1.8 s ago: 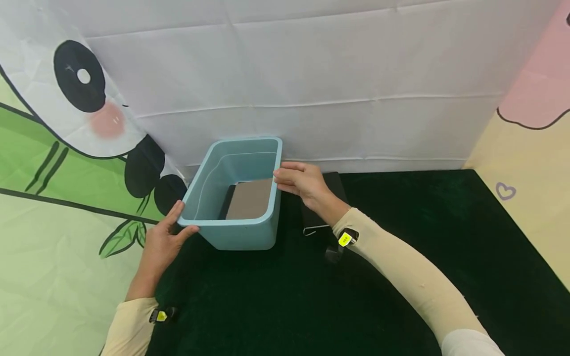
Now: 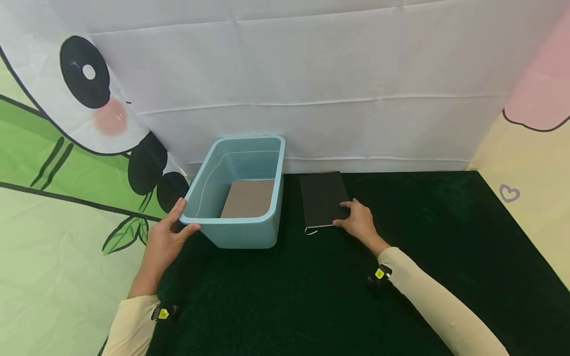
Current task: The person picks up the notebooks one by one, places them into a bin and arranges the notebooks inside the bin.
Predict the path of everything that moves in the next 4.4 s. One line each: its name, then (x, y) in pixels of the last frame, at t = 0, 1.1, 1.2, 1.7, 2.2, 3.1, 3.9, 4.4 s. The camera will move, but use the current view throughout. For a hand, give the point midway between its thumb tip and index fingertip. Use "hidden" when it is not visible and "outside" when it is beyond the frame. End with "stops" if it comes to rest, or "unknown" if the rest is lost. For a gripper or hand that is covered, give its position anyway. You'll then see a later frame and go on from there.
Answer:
black notebook with white ribbon: (324, 200) (325, 198) (325, 198) (326, 194) (333, 191) (329, 167) (291, 146) (269, 155)
right hand: (330, 212) (333, 205) (334, 204) (338, 198) (348, 194) (350, 169) (311, 144) (284, 151)

